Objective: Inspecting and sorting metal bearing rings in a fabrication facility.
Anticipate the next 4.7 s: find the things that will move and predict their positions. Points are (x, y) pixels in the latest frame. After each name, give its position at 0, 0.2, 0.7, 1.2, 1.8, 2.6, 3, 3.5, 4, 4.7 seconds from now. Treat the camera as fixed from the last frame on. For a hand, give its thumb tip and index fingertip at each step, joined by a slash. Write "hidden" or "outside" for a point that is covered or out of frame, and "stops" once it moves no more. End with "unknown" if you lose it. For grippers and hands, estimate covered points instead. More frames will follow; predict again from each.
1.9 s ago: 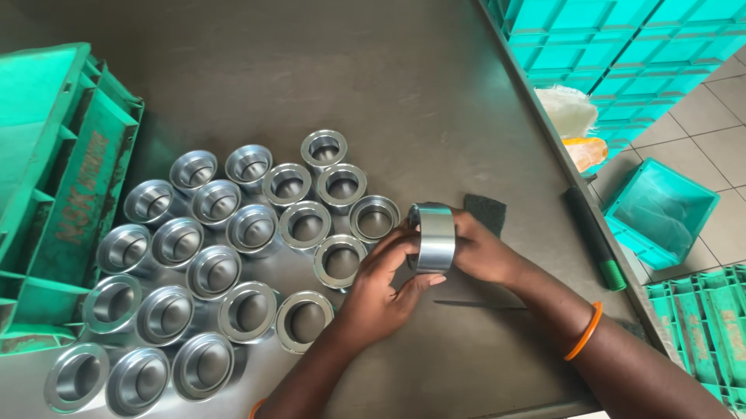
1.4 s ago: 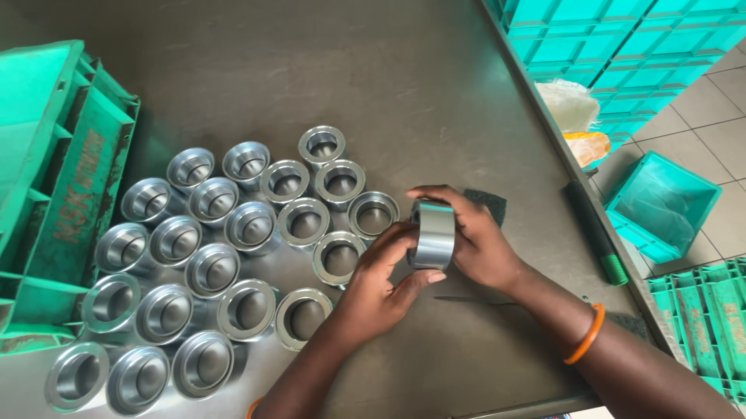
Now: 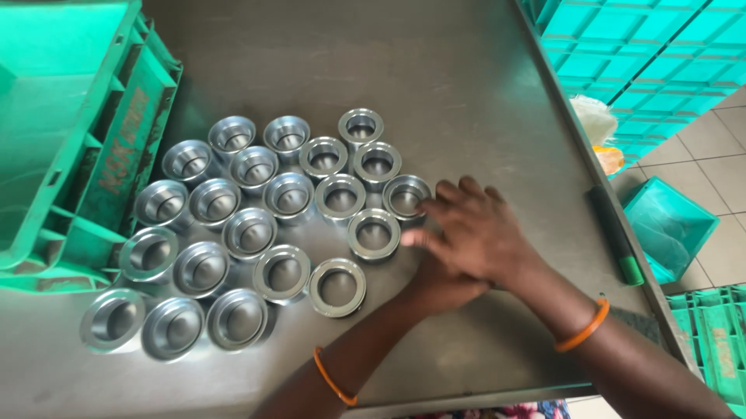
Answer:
shiny metal bearing ring: hidden (481, 255) (475, 270) (475, 263) (474, 254) (465, 211) (472, 209) (468, 210) (473, 210) (445, 202)
small dark scouring pad: hidden (469, 223) hidden hidden hidden hidden hidden hidden hidden (517, 216)
left hand: (488, 283)/(487, 240) (487, 281)/(485, 243) (480, 283)/(485, 237) (474, 278)/(481, 240) (479, 278)/(478, 231) (475, 243)/(466, 218) (480, 247)/(463, 219) (477, 246)/(467, 220) (475, 244)/(463, 220) (415, 199)/(433, 192)
right hand: (413, 229)/(423, 207) (438, 184)/(430, 212) (431, 213)/(450, 211) (417, 212)/(451, 218) (438, 189)/(453, 220) (487, 190)/(457, 181) (482, 205)/(464, 175) (465, 220)/(451, 205) (472, 213)/(458, 183) (456, 210)/(445, 179)

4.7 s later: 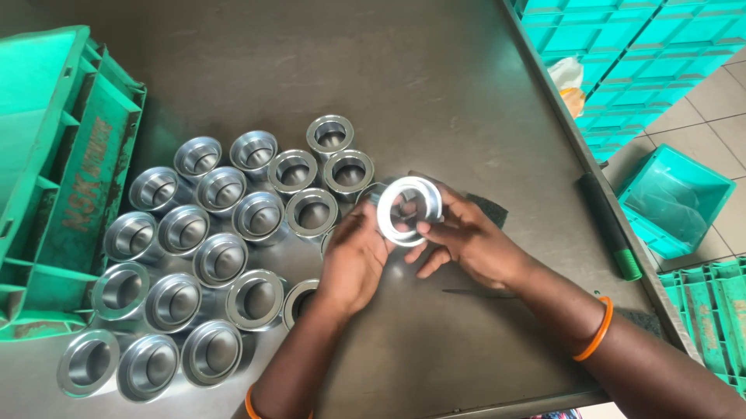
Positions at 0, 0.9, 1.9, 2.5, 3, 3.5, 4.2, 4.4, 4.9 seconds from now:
shiny metal bearing ring: (409, 211) (400, 215) (396, 240) (390, 245) (377, 251) (358, 252) (365, 249) (367, 263) (346, 258)
shiny metal bearing ring: (377, 203) (377, 203) (377, 203) (377, 203) (382, 204) (388, 205) (417, 221) (423, 220) (369, 180)
left hand: (375, 211)/(396, 200) (354, 205)/(390, 203) (342, 214)/(412, 216) (351, 204)/(393, 183) (370, 229)/(363, 174) (329, 212)/(370, 184) (401, 250)/(372, 223) (406, 260)/(376, 233) (390, 280)/(372, 220)
right hand: (420, 219)/(409, 184) (421, 222)/(409, 181) (430, 262)/(401, 245) (402, 290)/(383, 235) (414, 263)/(407, 239) (411, 258)/(399, 223) (420, 265)/(415, 238) (423, 260)/(420, 239) (378, 209)/(373, 190)

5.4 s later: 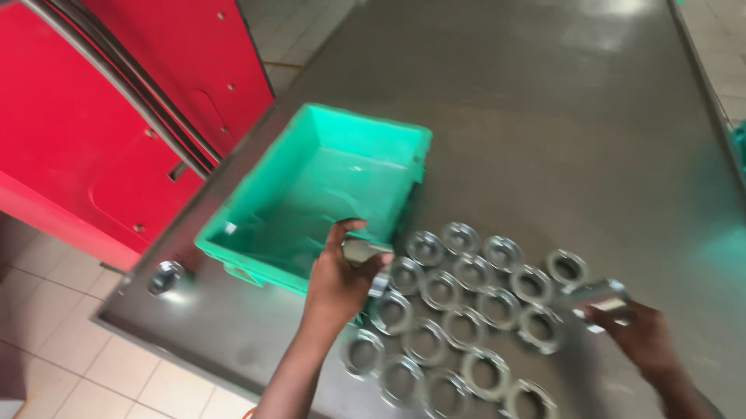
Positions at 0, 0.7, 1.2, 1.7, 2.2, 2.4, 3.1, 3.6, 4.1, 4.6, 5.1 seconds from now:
shiny metal bearing ring: (365, 253) (330, 249) (312, 247) stops
shiny metal bearing ring: (599, 296) (372, 242) (343, 211) (343, 211) (343, 211) (343, 211) (343, 211) (343, 211) (343, 211) (331, 214) (320, 217)
shiny metal bearing ring: (375, 279) (365, 271) (323, 252) stops
shiny metal bearing ring: (606, 317) (442, 255) (345, 219) stops
shiny metal bearing ring: (530, 404) hidden hidden (515, 386) (467, 347) (478, 351) (402, 154) (384, 160) (392, 187) (358, 209) (366, 168)
shiny metal bearing ring: (486, 374) (486, 374) (486, 374) (486, 374) (455, 296) (443, 266) (404, 170) (401, 169) (404, 196) (370, 216) (377, 173)
shiny metal bearing ring: (362, 354) (362, 354) (362, 354) (335, 333) (383, 347) (370, 338) (383, 154) (371, 178) (358, 198) (351, 194) (343, 188)
shiny metal bearing ring: (401, 382) (401, 382) (401, 382) (401, 382) (391, 363) (388, 355) (381, 167) (371, 189) (369, 206) (363, 201) (355, 195)
left hand: (396, 256)/(368, 221) (375, 263)/(369, 254) (353, 302)/(347, 279) (345, 365)/(345, 351) (388, 387)/(390, 364) (385, 372)/(380, 355) (399, 166)/(396, 165) (396, 188)/(390, 190) (395, 205)/(396, 205) (359, 221)/(348, 229) (356, 216)/(336, 229)
right hand: (584, 311)/(588, 299) (358, 235)/(343, 229) (452, 302)/(452, 283) (494, 410)/(511, 396) (454, 379)/(460, 356) (462, 381)/(471, 366) (394, 184)/(400, 138) (390, 176)/(375, 158) (362, 182)/(373, 178) (348, 198)/(361, 196) (394, 305)/(400, 290)

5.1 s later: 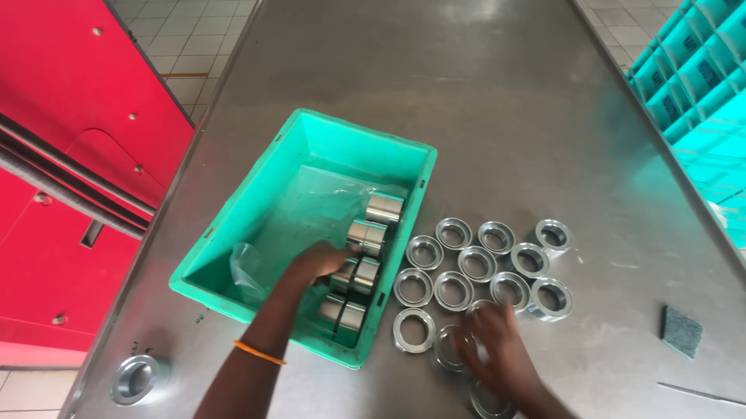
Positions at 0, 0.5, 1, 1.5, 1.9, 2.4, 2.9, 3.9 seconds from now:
shiny metal bearing ring: (492, 398) (520, 359) (511, 325) (524, 377) (509, 367) stops
black marker with green cap: outside outside outside outside outside outside outside (600, 299)
left hand: (356, 250)/(333, 267) (303, 311)/(275, 253) (288, 303)/(263, 246) (335, 262)/(321, 227) (501, 352)/(489, 316) (502, 340)/(481, 308) (682, 375)/(654, 336) (515, 354)/(477, 342)
right hand: (452, 343)/(455, 325) (508, 388)/(517, 370) (504, 354)/(505, 335) (522, 409)/(522, 392) (590, 384)/(589, 371) outside (724, 320)/(719, 322) (552, 306)/(546, 290)

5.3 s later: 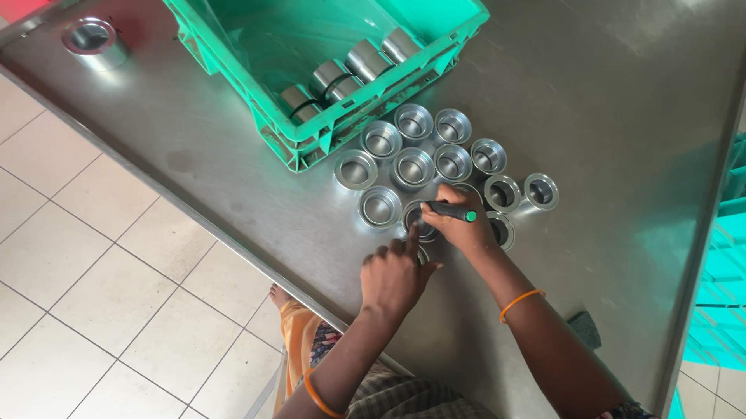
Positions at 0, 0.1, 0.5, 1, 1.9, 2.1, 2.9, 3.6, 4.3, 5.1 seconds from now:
shiny metal bearing ring: (412, 260) (412, 260) (412, 260) (412, 260) (412, 260) (412, 260) (412, 260) (405, 256) (423, 219) (322, 30)
shiny metal bearing ring: (421, 221) (421, 221) (421, 221) (421, 221) (421, 221) (421, 221) (421, 221) (421, 221) (378, 142) (324, 42)
shiny metal bearing ring: (499, 230) (499, 230) (499, 230) (499, 230) (499, 230) (499, 230) (499, 230) (499, 230) (495, 241) (473, 223)
shiny metal bearing ring: (467, 198) (467, 198) (467, 198) (467, 198) (467, 198) (467, 198) (467, 198) (467, 198) (467, 198) (452, 222)
black marker with green cap: (450, 211) (458, 208) (464, 221) (444, 219) (454, 221) (475, 215) (508, 397) (578, 406) (566, 405) (566, 405)
left hand: (440, 264)/(413, 222) (439, 263)/(411, 225) (440, 262)/(414, 225) (438, 262)/(412, 233) (439, 263)/(414, 228) (440, 266)/(414, 226) (491, 305)/(506, 285) (404, 286)/(401, 272) (416, 256)/(422, 237) (341, 49)/(329, 35)
right hand: (423, 207)/(443, 206) (427, 206)/(446, 206) (432, 212)/(442, 206) (420, 206)/(440, 209) (427, 206)/(440, 201) (440, 209)/(454, 207) (479, 349)/(472, 336) (588, 418)/(579, 381) (464, 249)/(482, 244) (440, 234)/(458, 231)

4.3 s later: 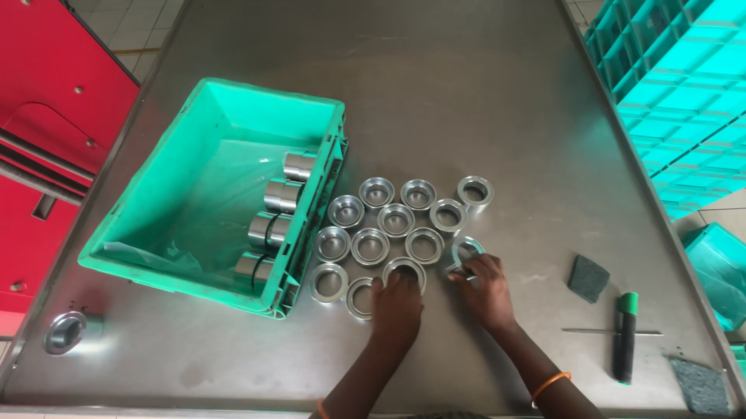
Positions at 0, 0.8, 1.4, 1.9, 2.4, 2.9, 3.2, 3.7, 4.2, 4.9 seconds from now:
shiny metal bearing ring: (403, 276) (221, 200) (258, 234) (241, 225) (217, 212) stops
shiny metal bearing ring: (326, 249) (234, 215) (276, 236) (244, 227) stops
shiny metal bearing ring: (467, 253) (442, 249) (300, 131) (306, 143) stops
shiny metal bearing ring: (424, 246) (428, 259) hidden hidden (317, 144) stops
shiny metal bearing ring: (329, 282) (329, 282) (329, 282) (329, 282) (335, 286) (331, 244) (334, 245) (297, 329) (240, 266) (234, 264)
shiny metal bearing ring: (332, 244) (332, 244) (332, 244) (332, 244) (332, 244) (322, 262) (314, 275) (299, 301) (245, 267) (245, 266)
shiny metal bearing ring: (364, 298) (364, 298) (364, 298) (364, 298) (380, 298) (373, 244) (390, 262) (299, 182) (260, 200) (255, 173)
left hand: (421, 308)/(413, 289) (249, 208)/(234, 201) (285, 223)/(266, 234) (283, 225)/(250, 216) (343, 314)/(340, 302) (345, 264)/(340, 255) (344, 262)/(344, 255) (312, 326)/(312, 308) (256, 251)/(235, 257) (256, 247)/(231, 256)
right hand: (450, 276)/(460, 262) (425, 275)/(437, 261) (311, 146)/(286, 130) (309, 153)/(301, 140) (378, 329)/(379, 312) (365, 267)/(369, 253) (380, 288)/(386, 274) (308, 216)/(302, 194) (263, 205)/(259, 205) (363, 243)/(373, 236)

